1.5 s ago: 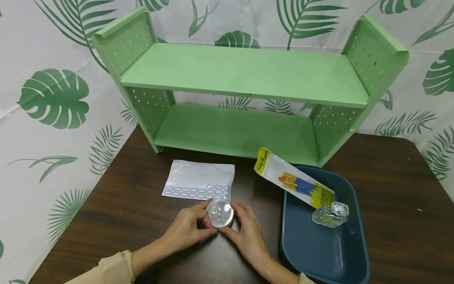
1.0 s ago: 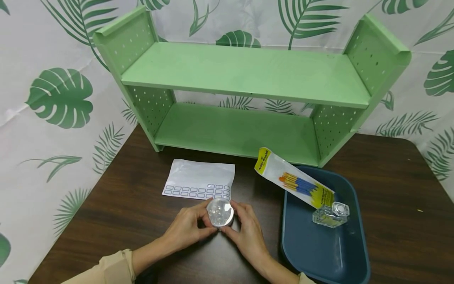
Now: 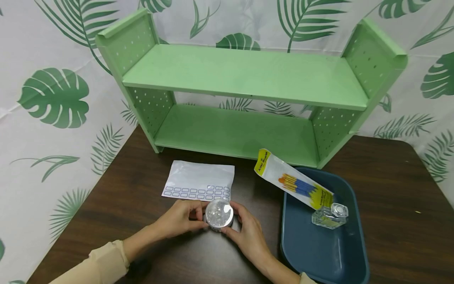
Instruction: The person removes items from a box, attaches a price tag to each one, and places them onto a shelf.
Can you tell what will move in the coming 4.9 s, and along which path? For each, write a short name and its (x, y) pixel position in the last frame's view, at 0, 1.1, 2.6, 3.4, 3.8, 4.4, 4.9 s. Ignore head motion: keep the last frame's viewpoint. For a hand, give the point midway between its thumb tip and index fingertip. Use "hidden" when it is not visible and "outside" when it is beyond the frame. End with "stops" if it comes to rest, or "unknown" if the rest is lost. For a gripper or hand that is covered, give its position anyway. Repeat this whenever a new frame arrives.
round clear plastic container of pins: (219, 215) (219, 215) (219, 217) (219, 186) (217, 140) (202, 75) (196, 69)
left hand: (205, 223) (147, 110) stops
right hand: (227, 215) (226, 214) (224, 215) (225, 187) (224, 139) (207, 72) (201, 64)

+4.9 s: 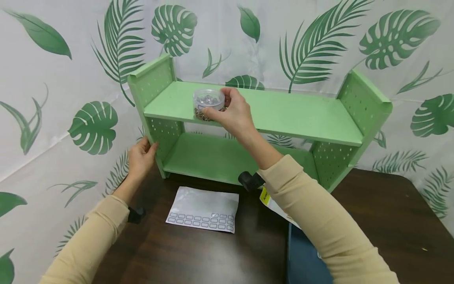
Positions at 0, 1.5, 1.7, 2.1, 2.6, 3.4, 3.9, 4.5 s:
left hand: (159, 141) (159, 139) (159, 138) (159, 139) (158, 140) (158, 141) (158, 139) (151, 155)
right hand: (215, 101) (211, 95) (214, 94) (232, 96) (291, 118) (377, 191) (375, 240) (364, 243)

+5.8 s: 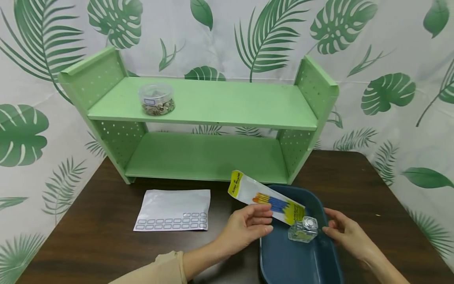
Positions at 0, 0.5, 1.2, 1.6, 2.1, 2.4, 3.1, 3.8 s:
small glass bottle with silver cap: (304, 230) (304, 230) (306, 229) (306, 229) (302, 229) (265, 225) (198, 243) (191, 245)
left hand: (273, 218) (301, 218) (314, 222) (316, 225) (311, 219) (271, 216) (204, 236) (195, 242)

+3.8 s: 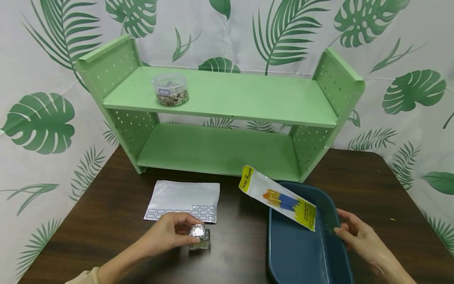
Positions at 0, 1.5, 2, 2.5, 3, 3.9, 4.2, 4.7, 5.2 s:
left hand: (204, 235) (165, 187) (157, 190) (158, 192) (158, 194) (158, 194) (158, 193) stops
right hand: (336, 219) (336, 219) (336, 219) (337, 219) (337, 219) (237, 202) (218, 199) (218, 194) (213, 194)

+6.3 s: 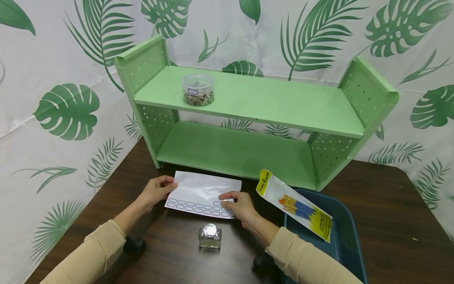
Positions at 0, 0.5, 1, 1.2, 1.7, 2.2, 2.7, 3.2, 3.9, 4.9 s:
small blue-bordered price sticker: (216, 204) (218, 202) (220, 201) (221, 201) (221, 201) (223, 195) (224, 193) (227, 193) (225, 195) (221, 197)
left hand: (179, 184) (180, 183) (180, 183) (181, 183) (181, 184) (181, 185) (178, 184) (175, 183) (173, 180) (218, 198)
right hand: (222, 202) (225, 201) (227, 200) (227, 199) (227, 201) (229, 196) (230, 194) (233, 194) (230, 196) (227, 196)

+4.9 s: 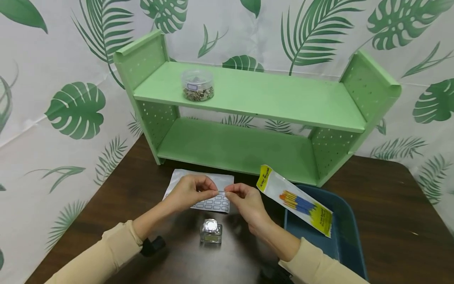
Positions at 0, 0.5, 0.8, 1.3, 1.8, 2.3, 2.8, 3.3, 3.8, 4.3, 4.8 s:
small blue-bordered price sticker: (221, 192) (222, 197) (219, 203) (213, 224) (213, 237) (211, 239) stops
left hand: (218, 194) (219, 199) (218, 205) (211, 224) (209, 237) (207, 241) stops
right hand: (228, 192) (228, 198) (226, 203) (220, 223) (219, 236) stops

